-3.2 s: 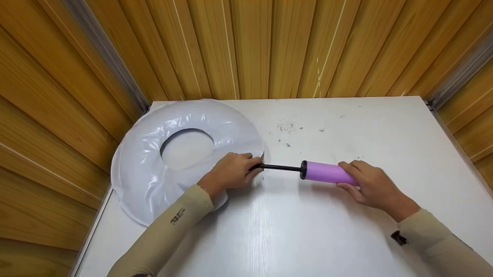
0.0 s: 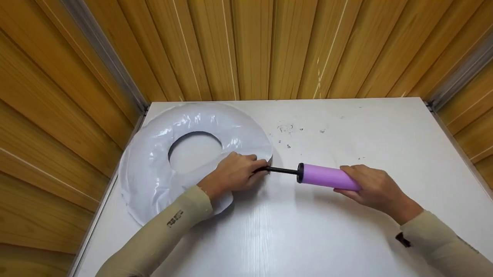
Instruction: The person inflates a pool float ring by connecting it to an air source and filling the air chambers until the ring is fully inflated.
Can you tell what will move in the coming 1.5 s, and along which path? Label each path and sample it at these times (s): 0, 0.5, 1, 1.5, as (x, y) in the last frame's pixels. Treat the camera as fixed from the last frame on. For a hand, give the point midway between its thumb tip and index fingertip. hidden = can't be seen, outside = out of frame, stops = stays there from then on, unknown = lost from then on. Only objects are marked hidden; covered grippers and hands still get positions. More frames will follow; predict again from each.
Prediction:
purple hand air pump: (314, 175) (305, 172) (304, 169) (318, 176)
right hand: (342, 182) (327, 183) (326, 179) (342, 184)

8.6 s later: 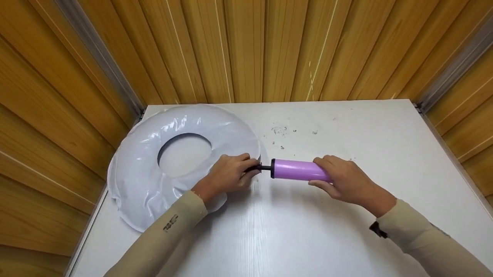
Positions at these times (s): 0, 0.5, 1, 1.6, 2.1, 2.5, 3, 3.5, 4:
purple hand air pump: (293, 170) (304, 180) (296, 170) (297, 175) (302, 178) (297, 180) (296, 174) (293, 164) (304, 180)
left hand: (264, 173) (261, 180) (266, 174) (262, 177) (264, 177) (258, 180) (256, 175) (262, 170) (254, 179)
right hand: (317, 178) (332, 186) (317, 176) (321, 181) (329, 184) (323, 186) (321, 181) (316, 171) (328, 186)

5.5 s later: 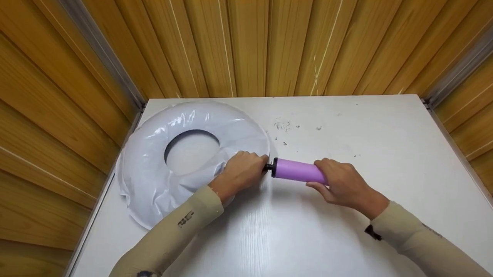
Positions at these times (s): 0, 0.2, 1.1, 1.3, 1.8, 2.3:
purple hand air pump: hidden (298, 168) (303, 167) (302, 162) (300, 160) (327, 170)

